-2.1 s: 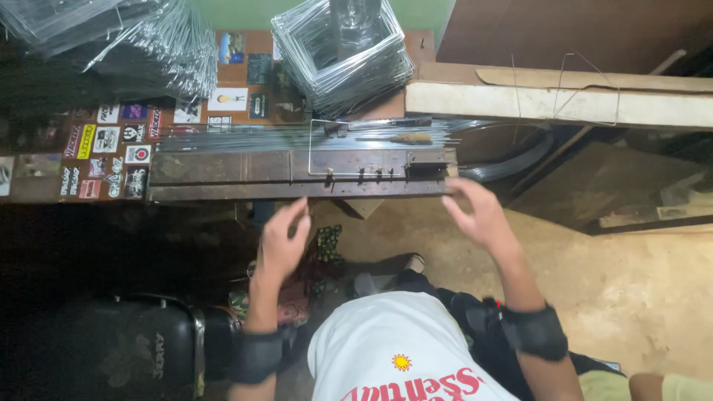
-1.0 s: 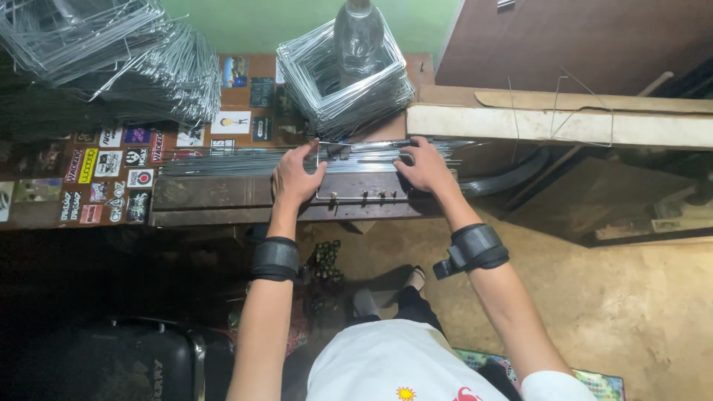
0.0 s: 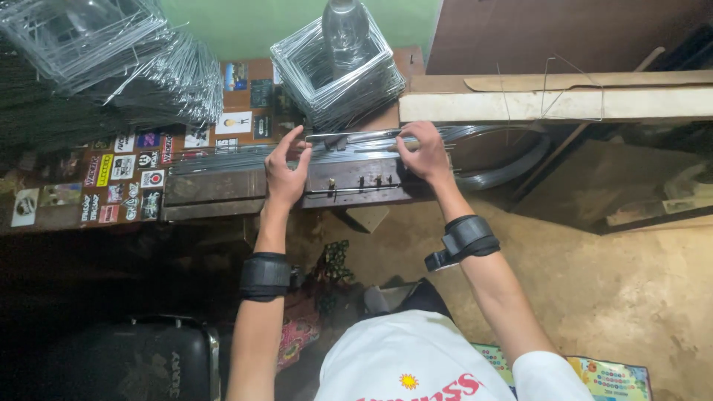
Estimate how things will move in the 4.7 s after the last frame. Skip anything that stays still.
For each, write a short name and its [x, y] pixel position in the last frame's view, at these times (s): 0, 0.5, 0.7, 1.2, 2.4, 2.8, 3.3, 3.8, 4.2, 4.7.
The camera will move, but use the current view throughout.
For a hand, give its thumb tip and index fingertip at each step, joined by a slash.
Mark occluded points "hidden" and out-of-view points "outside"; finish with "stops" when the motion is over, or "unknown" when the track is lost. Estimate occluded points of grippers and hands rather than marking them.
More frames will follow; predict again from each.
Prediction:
bent rectangular wire frame: [352, 164] [392, 172] [411, 194] [422, 204] [419, 208] stops
left hand: [308, 148]/[302, 128] [336, 163]/[334, 144] [362, 186]/[360, 166] [374, 192]/[368, 179] [372, 192]/[367, 182] [362, 184]/[369, 180] [367, 191]/[372, 184] stops
right hand: [399, 140]/[402, 136] [429, 136]/[436, 129] [448, 165]/[450, 160] [458, 174]/[462, 171] [478, 182]/[464, 170] [475, 182]/[463, 168] [469, 186]/[461, 175] stops

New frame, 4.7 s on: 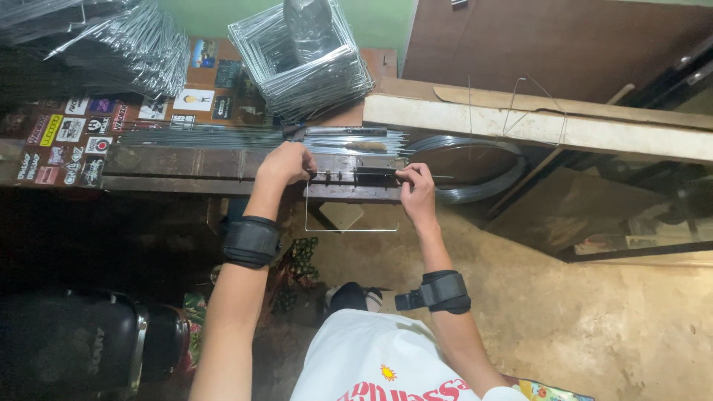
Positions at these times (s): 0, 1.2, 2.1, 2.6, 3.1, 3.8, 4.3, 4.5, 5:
bent rectangular wire frame: [352, 202] [352, 201] [350, 201] [348, 193] [349, 184] [349, 180] [350, 181] [348, 183] [345, 184]
wooden-handled bending tool: [355, 146] [355, 146] [355, 146] [355, 146] [346, 129] [346, 126] [346, 126] [338, 117] [394, 99]
left hand: [305, 178]/[312, 169] [303, 179]/[310, 170] [301, 177]/[307, 167] [301, 169]/[307, 160] [303, 160]/[308, 152] [303, 158]/[307, 151] [304, 159]/[306, 151] [303, 161]/[305, 153] [298, 163]/[305, 155]
right hand: [408, 181]/[399, 172] [400, 175]/[398, 162] [372, 152]/[369, 142] [372, 138]/[368, 131] [373, 132]/[370, 123] [374, 130]/[371, 119] [372, 126]/[369, 119] [355, 110]/[353, 100] [406, 59]/[405, 44]

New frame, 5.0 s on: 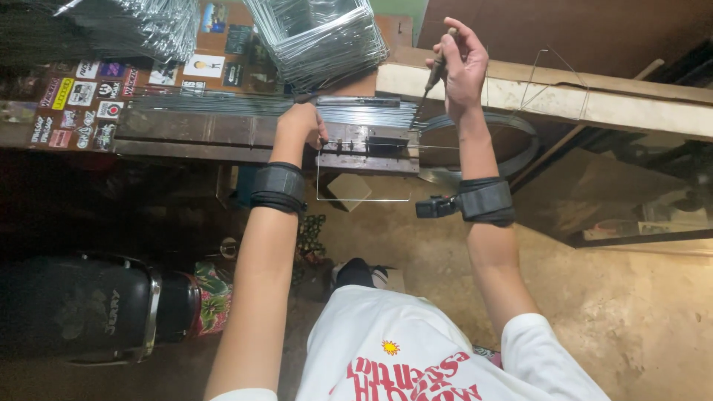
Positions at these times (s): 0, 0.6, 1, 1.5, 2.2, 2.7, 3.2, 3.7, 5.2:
bent rectangular wire frame: [363, 172] [360, 176] [364, 181] [365, 186] [364, 194] [366, 192] [367, 189] [367, 189] [373, 189]
wooden-handled bending tool: [431, 82] [425, 107] [423, 117] [419, 125] [422, 125] [432, 129] [437, 129] [442, 133] [460, 157]
left hand: [315, 148]/[322, 139] [313, 151]/[320, 144] [317, 157]/[325, 147] [319, 159]/[326, 153] [318, 169]/[324, 158] [319, 167]/[325, 159] [320, 165]/[326, 155] stops
right hand: [442, 38]/[442, 21] [441, 61]/[429, 64] [433, 62]/[422, 62] [418, 66]/[415, 63] [419, 84]/[421, 81] [438, 89]/[443, 85] [428, 111]/[447, 88] [436, 121]/[455, 93] [469, 159]/[491, 137]

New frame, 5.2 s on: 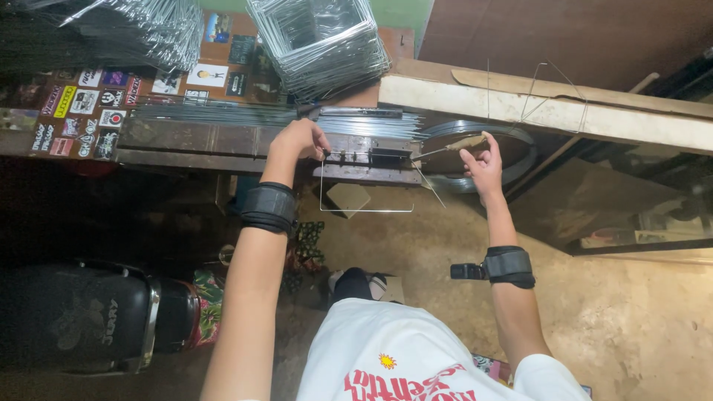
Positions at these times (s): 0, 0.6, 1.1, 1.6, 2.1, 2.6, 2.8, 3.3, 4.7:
wooden-handled bending tool: [450, 148] [452, 158] [454, 161] [455, 169] [454, 173] [453, 175] [452, 177] [450, 180] [452, 172]
right hand: [461, 153]/[483, 132] [469, 167]/[485, 151] [472, 174]/[488, 159] [473, 179]/[488, 173] [472, 185]/[487, 184] [470, 189]/[485, 190] [470, 190]/[484, 192] [467, 194]/[480, 198] [468, 179]/[480, 180]

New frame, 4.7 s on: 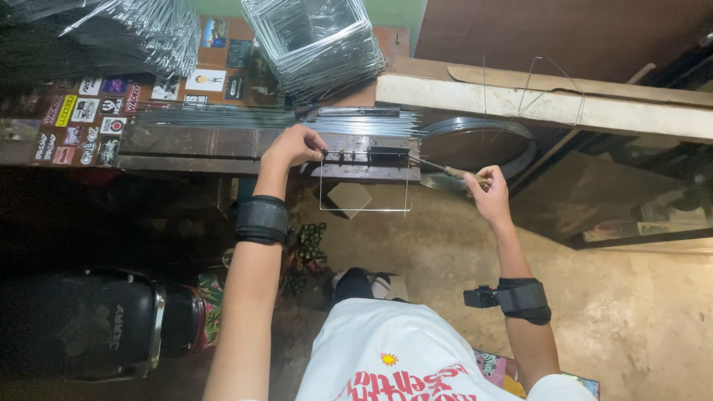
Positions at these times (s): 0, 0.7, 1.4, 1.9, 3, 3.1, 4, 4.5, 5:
wooden-handled bending tool: [449, 170] [456, 138] [456, 137] [461, 136] [429, 178] [430, 177] [432, 176] [433, 170] [428, 164]
left hand: [321, 158]/[322, 150] [322, 158]/[322, 148] [319, 159]/[320, 149] [319, 160]/[319, 149] [317, 159]/[318, 141] stops
right hand: [466, 176]/[477, 177] [489, 123]/[487, 125] [493, 115]/[491, 118] [457, 123]/[459, 122] [404, 183]/[412, 182] [404, 183]/[412, 182] [408, 169]/[407, 169] [407, 164]/[406, 160] [404, 152]/[406, 145]

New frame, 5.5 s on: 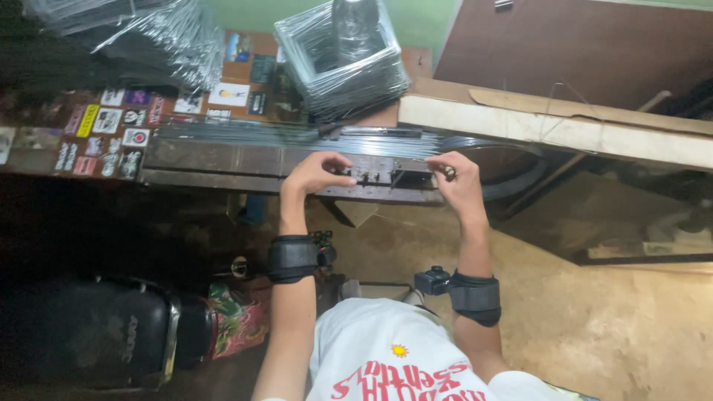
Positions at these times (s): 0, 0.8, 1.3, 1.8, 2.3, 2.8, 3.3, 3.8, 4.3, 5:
bent rectangular wire frame: [392, 178] [397, 206] [401, 218] stops
wooden-handled bending tool: [449, 175] [393, 175] [430, 164] [461, 183] [481, 191] [469, 169] [462, 151] [447, 140] [445, 141] [439, 139]
left hand: [351, 185]/[348, 167] [369, 178]/[368, 166] [369, 185]/[367, 170] [371, 185]/[371, 170] stops
right hand: [433, 168]/[427, 158] [390, 176]/[383, 166] [415, 159]/[412, 148] [461, 155]/[463, 151] [517, 173]/[512, 169] [504, 143]/[493, 158] [494, 112]/[487, 128] [457, 89]/[462, 101] [459, 90]/[461, 104] [442, 88]/[449, 101]

